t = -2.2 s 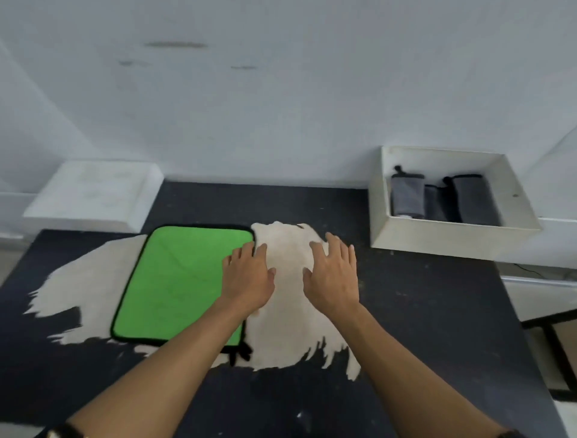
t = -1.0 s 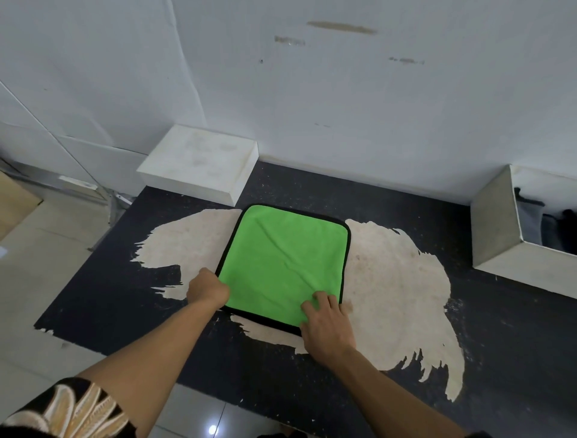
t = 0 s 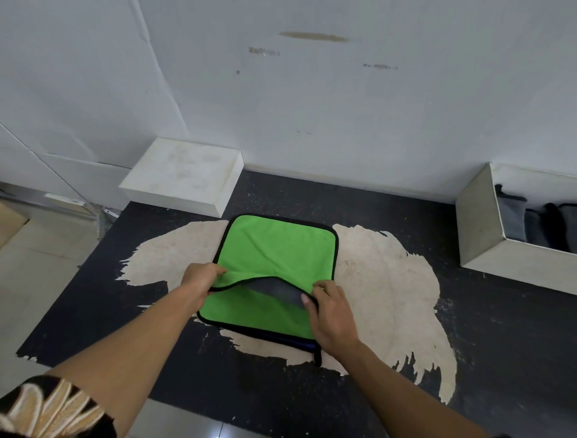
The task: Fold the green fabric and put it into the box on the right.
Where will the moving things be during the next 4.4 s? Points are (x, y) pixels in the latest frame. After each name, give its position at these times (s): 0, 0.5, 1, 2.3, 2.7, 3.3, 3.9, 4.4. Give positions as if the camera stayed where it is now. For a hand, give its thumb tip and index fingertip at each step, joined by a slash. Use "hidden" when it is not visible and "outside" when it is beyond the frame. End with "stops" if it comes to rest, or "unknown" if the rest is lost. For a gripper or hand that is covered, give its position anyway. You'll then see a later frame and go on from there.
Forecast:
green and gray cloth with black trim: (278, 256) (276, 251) (279, 254) (366, 250) (422, 210) (419, 294) (424, 306) (428, 321)
left hand: (224, 272)/(222, 273) (223, 256)/(220, 255) (217, 248)/(200, 243) (319, 214)/(323, 214) (359, 189)/(370, 163) (366, 305)/(359, 283) (376, 354)/(365, 319) (412, 377)/(403, 330)
right hand: (304, 294)/(311, 303) (313, 285)/(317, 281) (324, 291)/(320, 292) (431, 253)/(426, 258) (511, 206)/(506, 197) (504, 318)/(501, 314) (491, 364)/(494, 329) (460, 390)/(465, 359)

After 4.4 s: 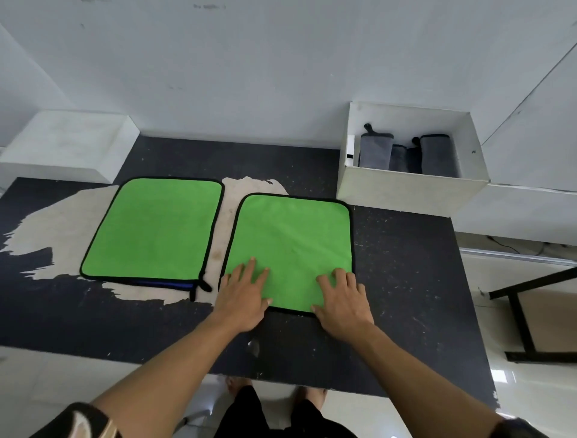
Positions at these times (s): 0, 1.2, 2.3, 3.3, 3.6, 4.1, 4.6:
left hand: (273, 298)/(269, 261) (219, 280)/(233, 273) (241, 232)/(241, 236) (288, 239)/(280, 211) (276, 251)/(260, 226) (285, 245)/(285, 217) (249, 249)/(239, 224)
right hand: (311, 303)/(320, 278) (353, 294)/(345, 292) (350, 236)/(356, 235) (306, 244)/(320, 217) (318, 251)/(336, 228) (299, 237)/(308, 213) (325, 249)/(346, 221)

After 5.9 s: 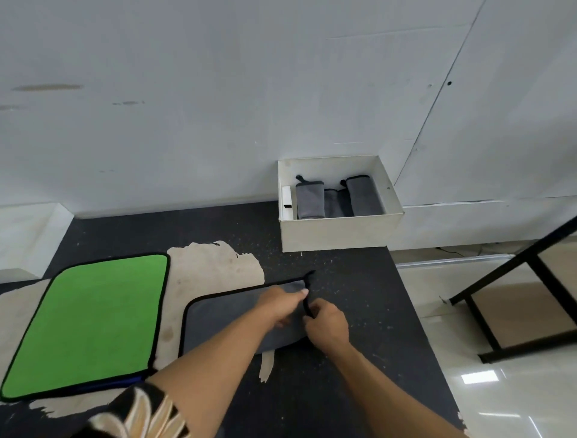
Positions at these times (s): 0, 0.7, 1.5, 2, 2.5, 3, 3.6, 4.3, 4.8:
green and gray cloth with black trim: (243, 318) (245, 321) (215, 318) (215, 324) (216, 324) (247, 326) (271, 336) (265, 334) (250, 338)
left hand: (306, 290)/(291, 303) (276, 278)/(269, 284) (194, 300)/(184, 293) (188, 322)/(184, 304) (199, 329)/(173, 324) (229, 338)/(208, 326) (272, 299)/(290, 288) (261, 301)/(273, 296) (213, 336)/(223, 330)
right hand: (306, 317)/(307, 306) (280, 313)/(281, 309) (194, 346)/(195, 338) (191, 360)/(189, 354) (234, 332)/(249, 310) (275, 323)/(280, 314) (297, 324)/(298, 311) (295, 323)/(294, 305) (264, 375)/(263, 364)

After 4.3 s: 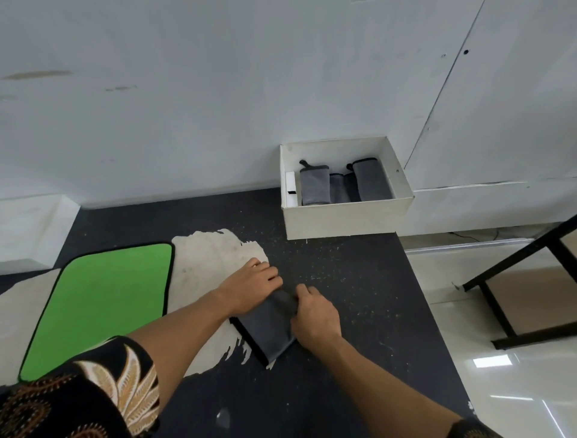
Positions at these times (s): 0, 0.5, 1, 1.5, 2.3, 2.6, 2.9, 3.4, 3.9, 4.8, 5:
green and gray cloth with black trim: (269, 323) (253, 327) (252, 328) (250, 329) (287, 221) (308, 203) (329, 180) (361, 143) (313, 192) (303, 186) (300, 185)
left hand: (264, 290)/(276, 285) (216, 325)/(227, 319) (219, 326)/(231, 323) (213, 347)/(232, 320) (283, 217)/(278, 224) (309, 193)/(297, 203) (324, 190)/(323, 185) (275, 166)/(278, 175) (273, 185)/(265, 181) (265, 194)/(256, 188) (264, 193)/(255, 188)
right hand: (299, 312)/(297, 294) (268, 363)/(267, 353) (245, 363)/(258, 349) (262, 341)/(268, 321) (291, 228)/(291, 230) (320, 196)/(318, 202) (331, 171)/(334, 176) (365, 136)/(370, 133) (316, 186)/(323, 190) (310, 180)/(307, 176) (310, 181)/(306, 179)

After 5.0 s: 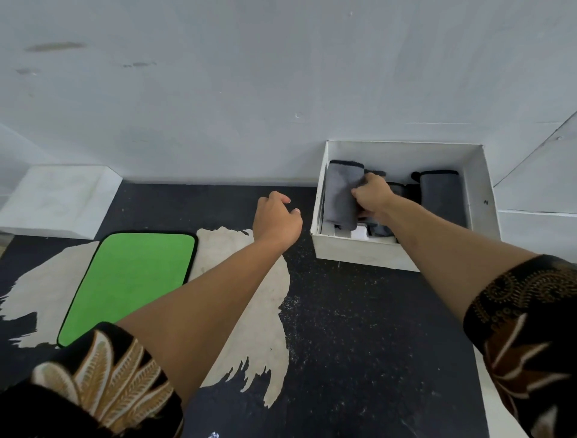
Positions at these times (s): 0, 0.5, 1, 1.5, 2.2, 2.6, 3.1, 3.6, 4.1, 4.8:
green and gray cloth with black trim: (131, 283) (131, 283) (131, 283) (131, 283) (131, 283) (131, 283) (96, 300) (101, 298) (103, 289) (110, 249)
left hand: (294, 206)/(285, 196) (288, 202)/(279, 193) (296, 200)/(288, 190) (283, 205)/(276, 192) (146, 262)/(139, 239) (76, 325)/(64, 315) (58, 309)/(57, 307) (73, 308)/(64, 298) (53, 304)/(64, 282) (67, 227)/(59, 232)
right hand: (357, 191)/(353, 186) (346, 186)/(351, 182) (345, 184)/(372, 175) (340, 197)/(346, 182) (179, 279)/(191, 256) (160, 330)/(178, 312) (164, 317)/(170, 313) (159, 313)/(163, 320) (168, 306)/(174, 296) (161, 233)/(159, 241)

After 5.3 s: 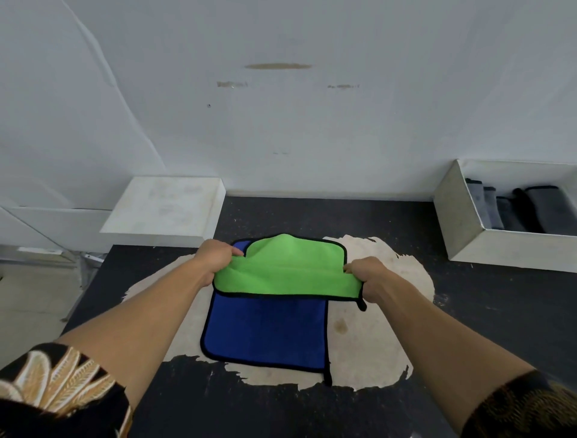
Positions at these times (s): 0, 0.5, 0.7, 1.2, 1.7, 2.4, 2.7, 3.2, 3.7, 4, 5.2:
green and gray cloth with black trim: (288, 268) (354, 220) (374, 260) (401, 275) (405, 299) (402, 316) (406, 319) (410, 323) (410, 320) (419, 330) (405, 301)
left hand: (227, 259)/(242, 256) (295, 197)/(298, 186) (323, 241)/(316, 226) (346, 254)/(351, 245) (354, 307)/(347, 289) (358, 353)/(335, 336) (347, 366)/(349, 350) (360, 399)/(370, 368) (347, 381)/(358, 364) (355, 391)/(364, 385) (353, 284)/(348, 293)
right hand: (345, 272)/(344, 272) (424, 204)/(419, 198) (441, 261)/(437, 253) (468, 261)/(456, 251) (472, 310)/(469, 299) (472, 356)/(477, 336) (493, 369)/(483, 352) (469, 404)/(464, 376) (494, 393)/(485, 392) (511, 419)/(503, 414) (463, 283)/(462, 285)

